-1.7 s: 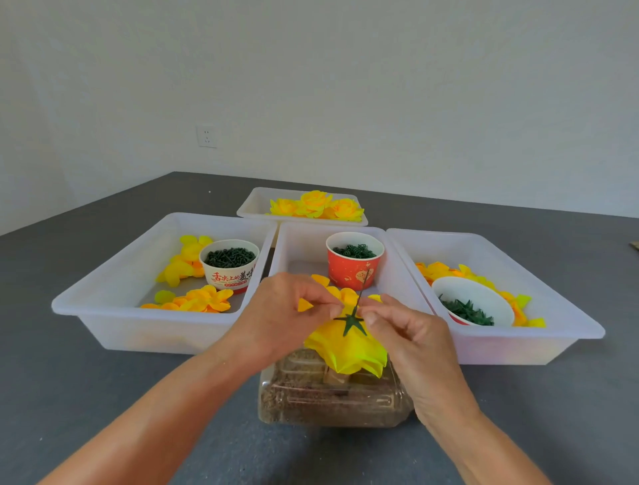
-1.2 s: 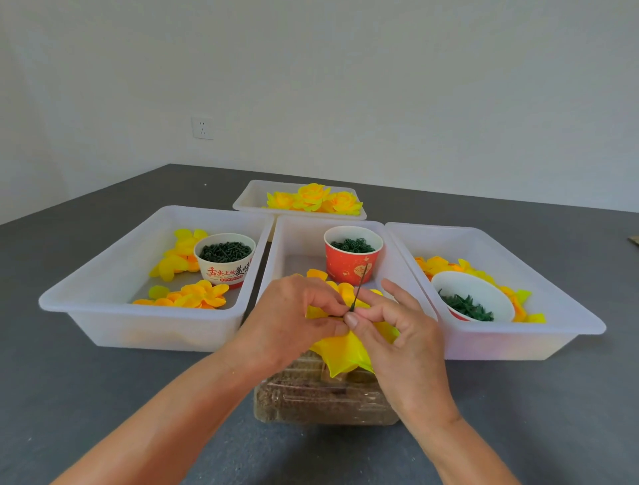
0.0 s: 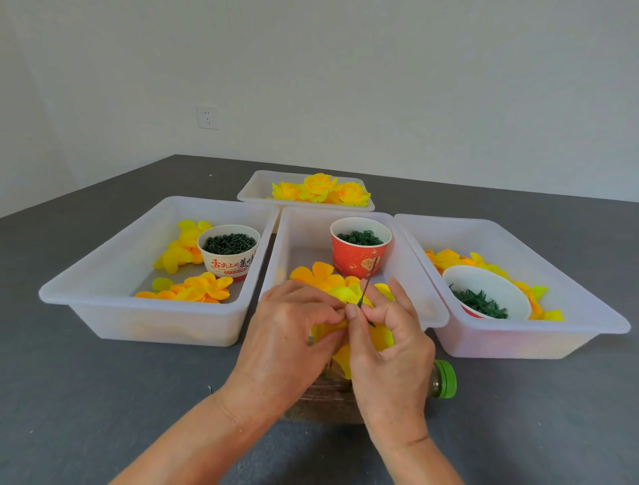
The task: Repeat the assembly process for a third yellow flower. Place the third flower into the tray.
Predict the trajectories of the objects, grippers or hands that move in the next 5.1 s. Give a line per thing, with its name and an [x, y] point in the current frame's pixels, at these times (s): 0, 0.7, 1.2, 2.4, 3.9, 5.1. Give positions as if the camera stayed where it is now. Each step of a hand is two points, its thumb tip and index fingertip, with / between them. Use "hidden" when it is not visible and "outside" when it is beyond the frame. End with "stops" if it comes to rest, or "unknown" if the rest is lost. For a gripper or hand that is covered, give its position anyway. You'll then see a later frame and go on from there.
yellow fabric rose: [351, 325] [345, 326] [348, 312] [362, 291] [428, 221] [369, 185]
left hand: [350, 330]/[349, 320] [317, 289]/[329, 280] [354, 341]/[342, 298] [366, 336]/[343, 331] [363, 284]/[362, 282] [339, 170]/[346, 173]
right hand: [347, 308]/[350, 322] [348, 308]/[352, 321] [356, 281]/[354, 292] [371, 257]/[370, 270] [426, 224]/[408, 216] [365, 205]/[365, 204]

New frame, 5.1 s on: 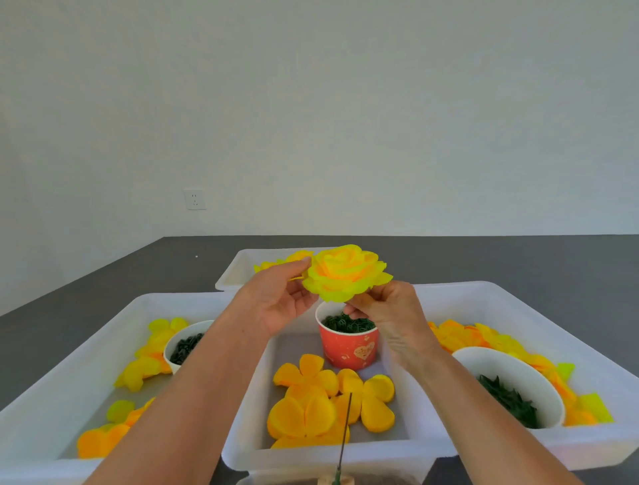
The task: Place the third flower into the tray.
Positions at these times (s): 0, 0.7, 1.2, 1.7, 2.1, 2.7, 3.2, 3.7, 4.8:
yellow fabric rose: [345, 273] [339, 300] [344, 299] [341, 298] [334, 298] [333, 309] [330, 312] [335, 302] [344, 295]
left hand: [311, 260]/[318, 263] [315, 286]/[314, 287] [319, 300]/[320, 290] [312, 293]/[315, 283] [304, 278]/[307, 277] [311, 290]/[310, 294] [309, 285]/[313, 292] [307, 283]/[319, 278] [318, 300]/[319, 301]
right hand: [344, 294]/[342, 296] [345, 310]/[343, 311] [346, 308]/[343, 308] [340, 316]/[337, 305] [332, 321]/[333, 311] [331, 321]/[332, 310] [329, 325]/[329, 315] [332, 320]/[334, 309] [342, 308]/[346, 304]

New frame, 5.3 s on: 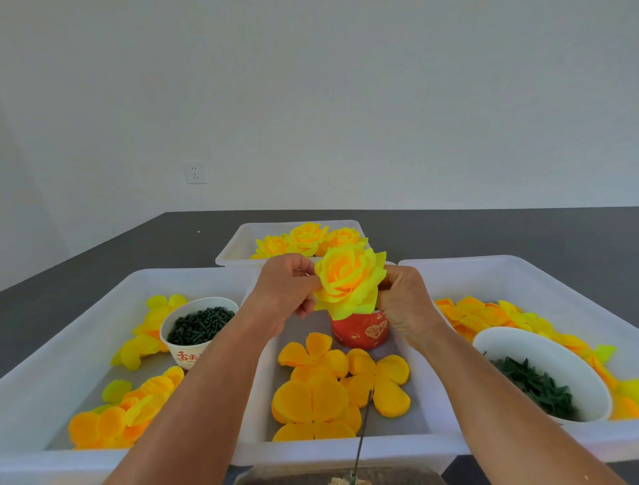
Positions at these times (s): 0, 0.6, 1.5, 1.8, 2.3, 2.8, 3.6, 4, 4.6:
yellow fabric rose: [349, 279] [349, 283] [347, 283] [355, 274] [363, 259] [364, 263] [360, 269] [353, 280] [358, 269]
left hand: [316, 282]/[320, 278] [337, 259]/[321, 275] [332, 258]/[325, 265] [347, 263]/[342, 267] [316, 251]/[320, 268] [327, 259]/[323, 260] [331, 276]/[328, 285] [324, 284]/[321, 286] [318, 256]/[323, 267]
right hand: [346, 287]/[350, 283] [353, 293]/[347, 284] [348, 290]/[345, 277] [353, 288]/[353, 278] [358, 279]/[363, 270] [357, 281]/[363, 267] [356, 287]/[361, 274] [352, 298]/[352, 290] [359, 289]/[357, 285]

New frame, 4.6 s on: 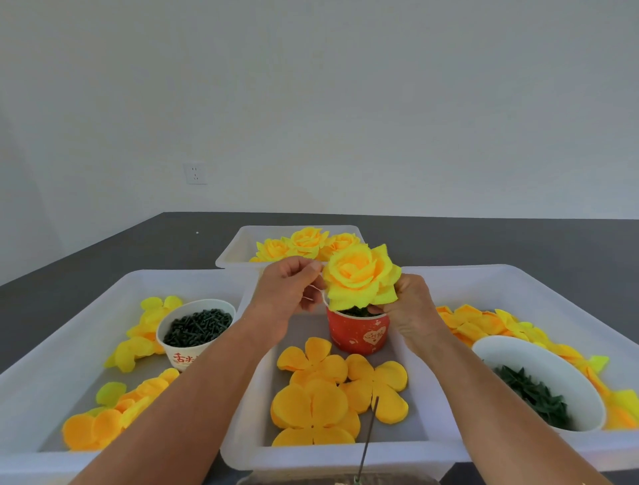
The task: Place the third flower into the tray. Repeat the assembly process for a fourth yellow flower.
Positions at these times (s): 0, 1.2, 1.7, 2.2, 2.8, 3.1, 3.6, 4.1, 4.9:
yellow fabric rose: [359, 276] [361, 258] [302, 219] [262, 248] [256, 250] stops
yellow four-lobed petal piece: hidden hidden hidden hidden hidden hidden [176, 393] [175, 398] [183, 312]
left hand: [320, 262]/[325, 273] [304, 254]/[311, 267] [301, 258]/[310, 273] [291, 257]/[300, 267] [269, 254]/[277, 260] [249, 258]/[254, 263] [162, 402]/[151, 382] [156, 419]/[172, 369] [186, 309]/[179, 310]
right hand: [359, 295]/[358, 291] [376, 266]/[372, 268] [313, 226]/[315, 228] [277, 239]/[287, 249] [314, 282]/[311, 286] [334, 306]/[326, 307] [261, 294]/[255, 299] [253, 306]/[249, 311] [208, 306]/[211, 310]

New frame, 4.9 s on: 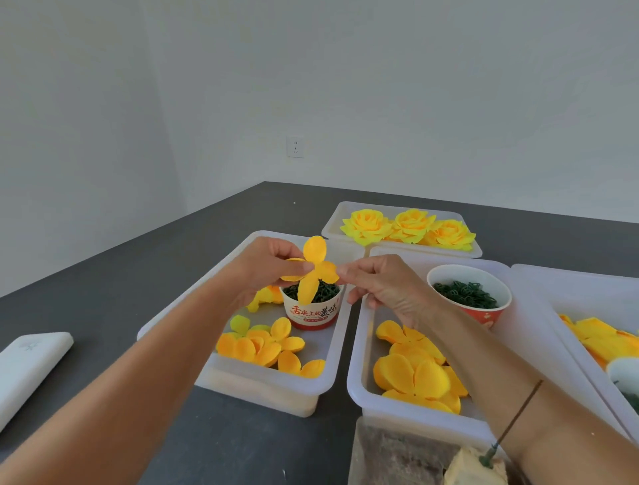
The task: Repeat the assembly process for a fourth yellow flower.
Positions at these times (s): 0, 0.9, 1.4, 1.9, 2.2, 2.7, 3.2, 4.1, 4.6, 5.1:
yellow four-lobed petal piece: [313, 271] [326, 280] [326, 278] [323, 266] [324, 270] [327, 279] [330, 279] [323, 278] [330, 288] [324, 285]
left hand: [312, 269]/[308, 269] [330, 270]/[336, 277] [337, 273]/[339, 275] [328, 261]/[333, 266] [335, 271]/[335, 268] [340, 277]/[338, 278] [337, 269]/[339, 266] [333, 276]/[336, 272] [342, 277]/[336, 276] [335, 272]/[340, 278]
right hand: [335, 269]/[333, 273] [342, 278]/[338, 283] [345, 269]/[341, 277] [335, 294]/[338, 300] [349, 275]/[344, 277] [350, 276]/[347, 282] [346, 269]/[356, 282] [345, 269]/[344, 271] [340, 270]/[349, 290] [339, 276]/[342, 287]

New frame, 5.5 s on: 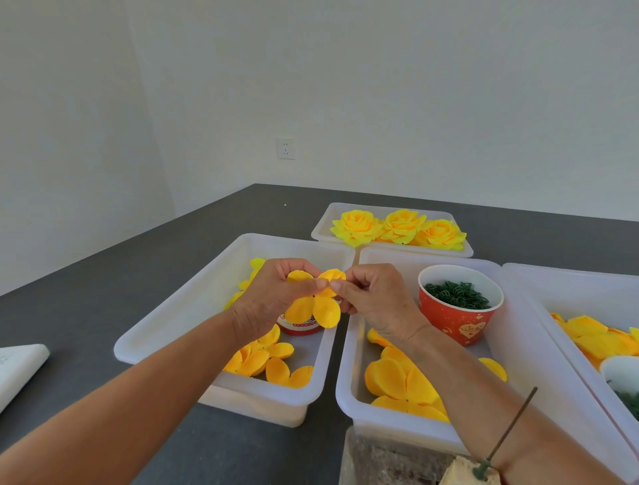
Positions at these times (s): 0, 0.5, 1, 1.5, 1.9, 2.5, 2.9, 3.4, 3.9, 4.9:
yellow four-lobed petal piece: [316, 295] [323, 294] [318, 282] [318, 286] [315, 295] [309, 283] [319, 283] [333, 302] [319, 291] [335, 280]
left hand: [326, 279]/[328, 283] [332, 278]/[332, 277] [320, 266]/[320, 266] [326, 279]/[328, 278] [331, 283]/[331, 283] [321, 269]/[320, 268] [320, 270]/[333, 280] [335, 287]/[336, 295] [315, 274]/[319, 270] [334, 285]/[316, 265]
right hand: [329, 280]/[337, 296] [333, 271]/[337, 283] [328, 279]/[329, 279] [335, 271]/[334, 277] [326, 275]/[336, 281] [324, 273]/[325, 268] [327, 274]/[322, 273] [328, 277]/[348, 292] [322, 290]/[328, 290] [331, 276]/[360, 292]

